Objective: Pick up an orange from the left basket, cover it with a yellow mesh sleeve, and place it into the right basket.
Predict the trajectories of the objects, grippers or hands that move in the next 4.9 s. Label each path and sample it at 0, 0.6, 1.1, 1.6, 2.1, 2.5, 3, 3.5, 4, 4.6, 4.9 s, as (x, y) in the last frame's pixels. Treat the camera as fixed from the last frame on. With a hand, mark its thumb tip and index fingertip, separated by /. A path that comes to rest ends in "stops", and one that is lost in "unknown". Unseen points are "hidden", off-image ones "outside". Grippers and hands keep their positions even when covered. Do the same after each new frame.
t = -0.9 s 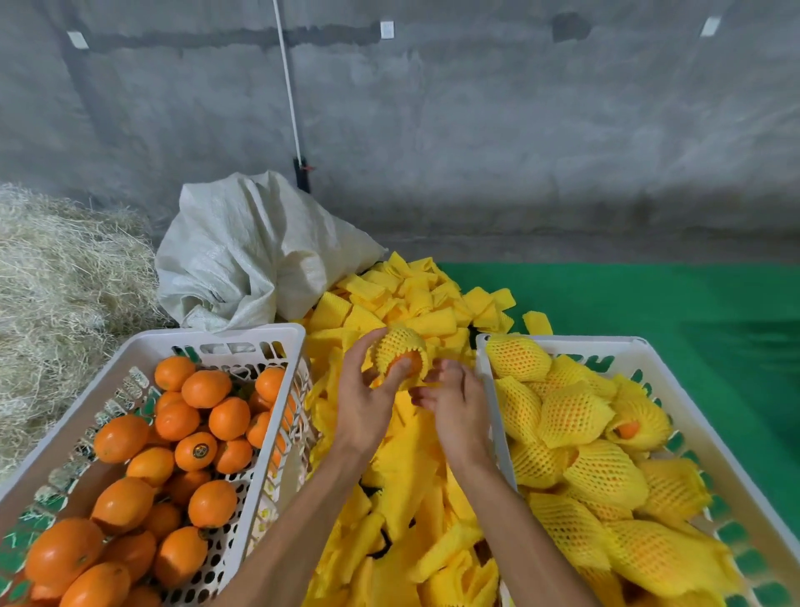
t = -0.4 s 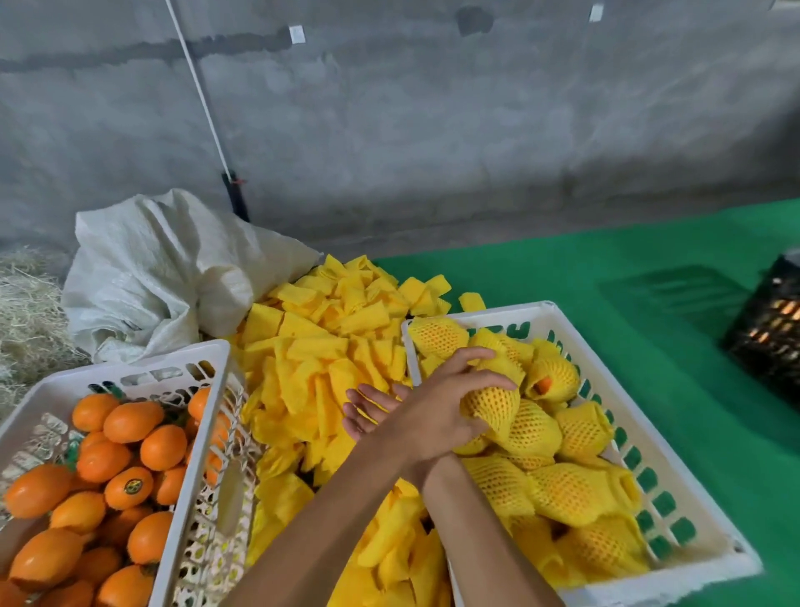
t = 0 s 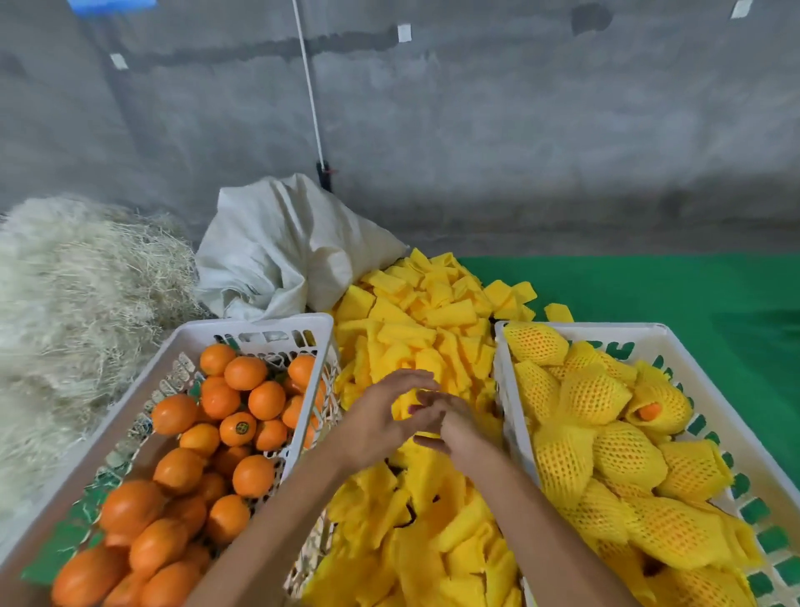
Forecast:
orange with a sticker: hidden hidden hidden (304, 369) (377, 399) (370, 391) (373, 373) (391, 379) (382, 384) (383, 395) (385, 392)
yellow mesh sleeve: hidden hidden hidden (382, 358) (393, 371) (385, 373) (418, 384) (414, 382) (410, 379) (388, 371) (387, 365)
left hand: (437, 407)/(443, 384) (218, 451)/(204, 422) (217, 432)/(211, 424) (323, 354)/(313, 340) (382, 365)/(390, 382) (359, 362)/(358, 395) (390, 376)/(380, 362) (388, 367)/(403, 377) (400, 377)/(382, 381) (414, 410)/(381, 365) (414, 401)/(386, 370)

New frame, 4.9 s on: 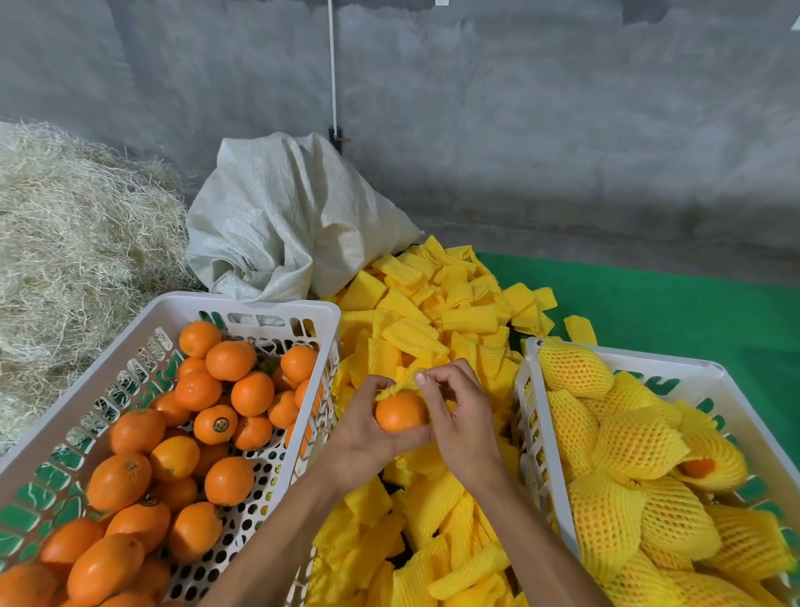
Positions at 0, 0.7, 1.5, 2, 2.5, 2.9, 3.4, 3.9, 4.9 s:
orange with a sticker: (401, 413) (388, 396) (387, 385) (375, 377) (400, 374) (372, 365) (397, 373) (379, 369) (706, 464)
yellow mesh sleeve: (408, 380) (392, 373) (386, 364) (373, 357) (401, 366) (372, 353) (397, 368) (379, 365) (707, 460)
left hand: (438, 431)/(404, 384) (406, 401)/(369, 364) (403, 381)/(372, 359) (398, 377)/(352, 356) (415, 396)/(379, 346) (388, 369)/(353, 339) (409, 393)/(378, 335) (396, 383)/(364, 339) (651, 507)/(671, 424)
right hand: (424, 376)/(422, 384) (417, 392)/(416, 379) (421, 383)/(421, 361) (409, 393)/(409, 379) (425, 390)/(426, 362) (400, 391)/(402, 377) (418, 390)/(424, 358) (407, 386)/(410, 365) (676, 474)/(738, 434)

